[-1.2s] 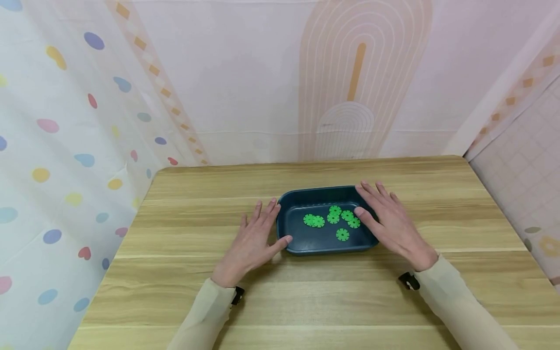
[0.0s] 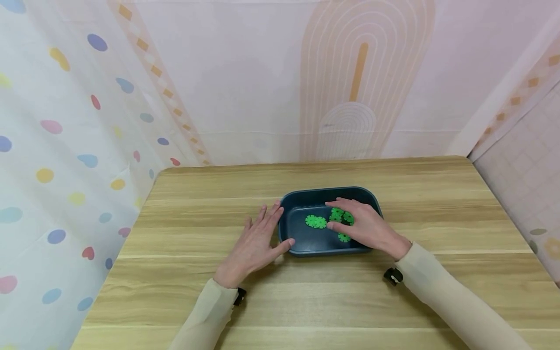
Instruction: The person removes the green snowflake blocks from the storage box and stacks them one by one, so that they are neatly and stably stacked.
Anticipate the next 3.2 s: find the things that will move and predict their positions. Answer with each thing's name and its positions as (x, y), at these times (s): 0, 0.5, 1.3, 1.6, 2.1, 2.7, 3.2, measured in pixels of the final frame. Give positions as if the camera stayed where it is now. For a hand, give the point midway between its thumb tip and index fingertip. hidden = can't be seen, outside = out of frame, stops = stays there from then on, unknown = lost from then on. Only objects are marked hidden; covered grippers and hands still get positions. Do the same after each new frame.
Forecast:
right hand: (314, 216) (308, 219) (306, 227) stops

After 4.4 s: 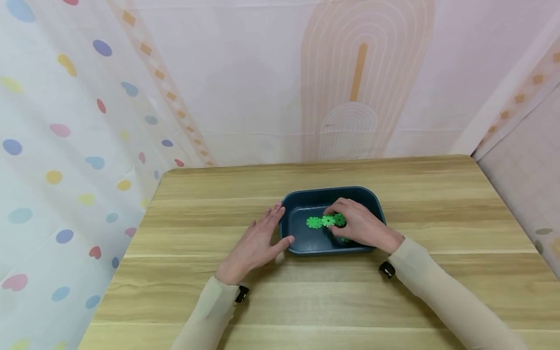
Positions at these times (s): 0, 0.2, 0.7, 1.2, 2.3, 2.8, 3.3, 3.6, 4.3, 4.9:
green snowflake block: (327, 221) (328, 219) (331, 218) (343, 215) (378, 214) (393, 213) (400, 217) stops
right hand: (313, 222) (315, 221) (317, 220) (329, 218) (364, 215) (378, 213) (385, 217) stops

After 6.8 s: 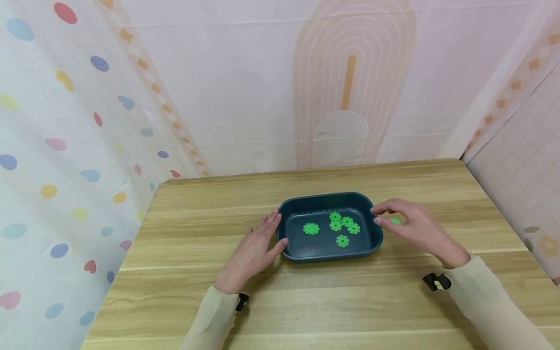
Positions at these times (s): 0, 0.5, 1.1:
right hand: (360, 216) (330, 215) (297, 211)

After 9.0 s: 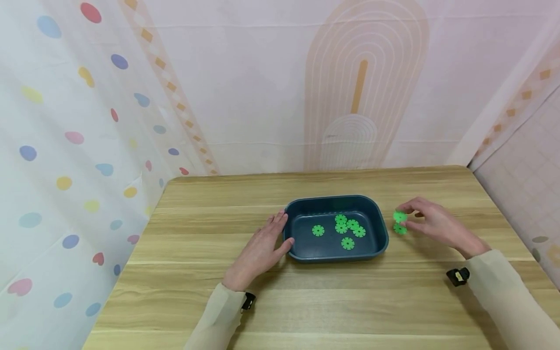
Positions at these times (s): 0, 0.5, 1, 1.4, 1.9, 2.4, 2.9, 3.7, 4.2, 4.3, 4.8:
green snowflake block: (400, 217) (400, 223) (400, 226) stops
right hand: (385, 218) (385, 223) (383, 226) (383, 227) (384, 228) (383, 227) (386, 220) (375, 211) (354, 216) (348, 218) (328, 227)

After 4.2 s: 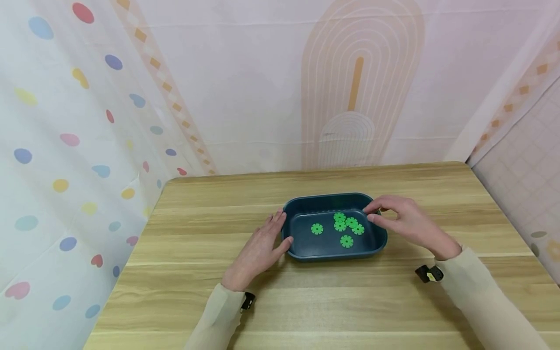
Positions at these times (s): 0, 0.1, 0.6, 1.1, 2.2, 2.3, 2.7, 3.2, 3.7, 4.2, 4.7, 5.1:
green snowflake block: (317, 228) (317, 228) (317, 228) (317, 228) (321, 235) (321, 235) (320, 236) (322, 237) (325, 232) (332, 227) (341, 224) (351, 220)
right hand: (352, 215) (347, 216) (326, 225) (312, 229) (306, 235) (306, 234) (306, 235) (307, 238) (309, 233) (316, 229) (327, 224) (336, 222)

